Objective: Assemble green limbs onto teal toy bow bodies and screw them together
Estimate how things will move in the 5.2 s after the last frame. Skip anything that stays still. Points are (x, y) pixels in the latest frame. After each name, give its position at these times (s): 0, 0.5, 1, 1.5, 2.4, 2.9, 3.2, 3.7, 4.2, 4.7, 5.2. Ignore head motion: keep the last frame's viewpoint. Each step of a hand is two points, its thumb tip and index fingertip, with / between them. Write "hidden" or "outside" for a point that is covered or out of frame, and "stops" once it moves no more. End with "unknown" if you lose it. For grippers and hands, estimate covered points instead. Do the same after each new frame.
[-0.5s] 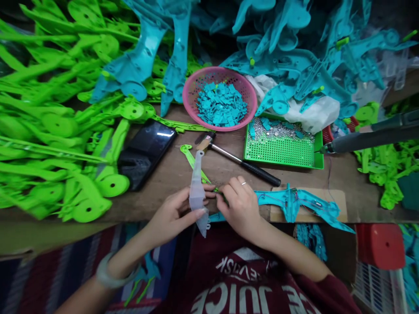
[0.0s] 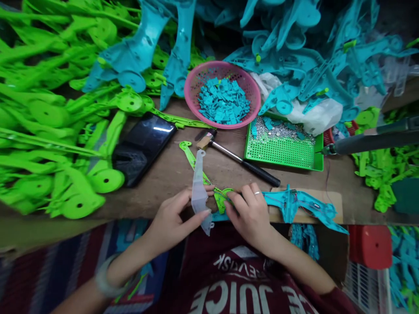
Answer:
green limb half with ribbed inside: (207, 181) (206, 180) (206, 179) (207, 180) (214, 190) (205, 188) (205, 188) (205, 188) (205, 188) hidden hidden
green limb cover with round disc: hidden hidden hidden hidden hidden hidden hidden (204, 236) (220, 180) (216, 186) (207, 194)
left hand: (207, 211)/(211, 194) (212, 211)/(214, 192) (212, 207)/(212, 191) (215, 196)/(210, 191) (210, 156)/(186, 168) unknown
right hand: (228, 199)/(228, 200) (224, 190)/(224, 195) (226, 200)/(220, 197) (228, 199)/(219, 198) (236, 205)/(223, 202) unknown

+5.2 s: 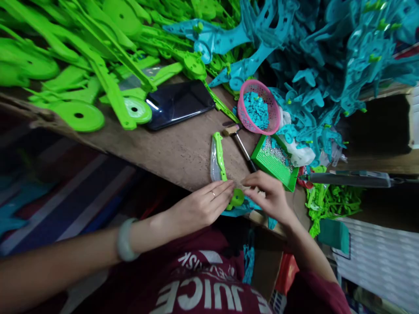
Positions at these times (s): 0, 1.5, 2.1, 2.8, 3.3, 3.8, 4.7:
green limb cover with round disc: (223, 169) (227, 174) (241, 174) stops
gray electric screwdriver: (348, 179) (348, 179) (347, 160) (325, 154) (327, 220) (323, 185) (318, 146)
left hand: (223, 203)/(235, 194) (234, 206)/(243, 195) (288, 164)/(281, 159) (244, 200)/(256, 199) (248, 198)/(259, 196) (247, 198)/(259, 196) (243, 207)/(257, 200)
right hand: (245, 192)/(244, 193) (363, 203)/(358, 200) (328, 152)/(331, 147) (313, 147)/(308, 145) (286, 223)/(297, 199) unknown

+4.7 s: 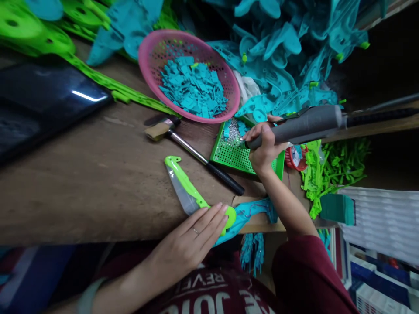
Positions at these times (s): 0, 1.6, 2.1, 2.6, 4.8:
gray electric screwdriver: (299, 127) (320, 128) (333, 138) hidden outside
left hand: (207, 236)/(228, 218) (224, 263)/(231, 234) (216, 244)/(227, 232) (210, 243)/(227, 227) unknown
right hand: (269, 122)/(267, 118) (276, 126)/(280, 122) unknown

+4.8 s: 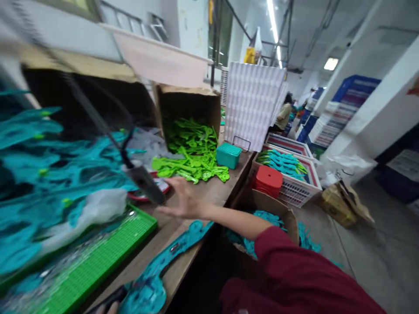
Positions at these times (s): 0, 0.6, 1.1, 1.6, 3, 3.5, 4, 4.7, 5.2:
gray electric screwdriver: (144, 183) (95, 187) stops
green limb half with ribbed inside: hidden hidden hidden hidden hidden (174, 155) outside outside outside
right hand: (157, 213)/(164, 189) (168, 283)/(166, 272) (224, 207)/(224, 207) (213, 189)/(199, 181) (197, 213)/(191, 221) (214, 205)/(213, 211) (166, 236)/(165, 240) outside/(163, 313) outside

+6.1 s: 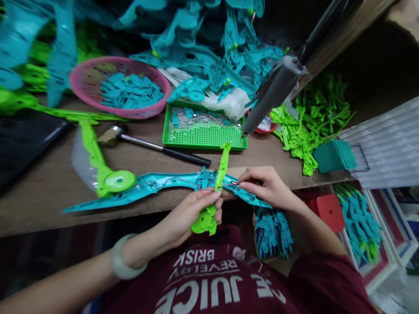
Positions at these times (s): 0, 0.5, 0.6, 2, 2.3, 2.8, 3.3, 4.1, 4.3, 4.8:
green limb half with ribbed inside: (217, 188) (218, 182) (224, 181) (231, 182) (233, 181) (235, 184) (240, 184) (274, 183) (266, 182) (261, 180)
left hand: (227, 193)/(218, 207) (228, 189)/(221, 203) (231, 192)/(223, 204) (229, 184)/(219, 200) (228, 188)/(222, 198) (227, 192)/(225, 201) (236, 197)/(231, 206) (255, 193)/(254, 194) (250, 196)/(247, 199) (244, 204)/(243, 211)
right hand: (238, 185)/(236, 187) (235, 203)/(232, 196) (238, 196)/(229, 187) (238, 178)/(236, 178) (241, 178)/(239, 179) (244, 182)/(240, 183) (241, 184)/(245, 179) (292, 162)/(290, 169) (280, 165)/(279, 170) (272, 166)/(273, 165)

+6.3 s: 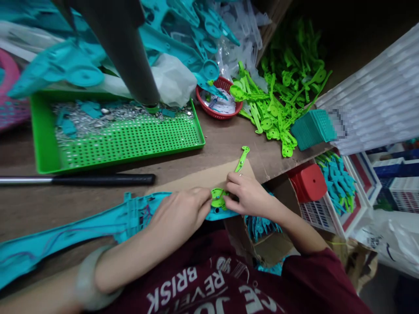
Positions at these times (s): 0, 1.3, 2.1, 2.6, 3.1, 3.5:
left hand: (206, 200)/(204, 207) (194, 206)/(187, 215) (183, 195)/(172, 202) (200, 199)/(191, 205) (202, 210)/(201, 212) (209, 226)/(210, 211)
right hand: (221, 196)/(226, 195) (211, 204)/(213, 206) (210, 204)/(214, 206) (212, 204)/(213, 206) (211, 203)/(214, 208) (209, 208)/(211, 210)

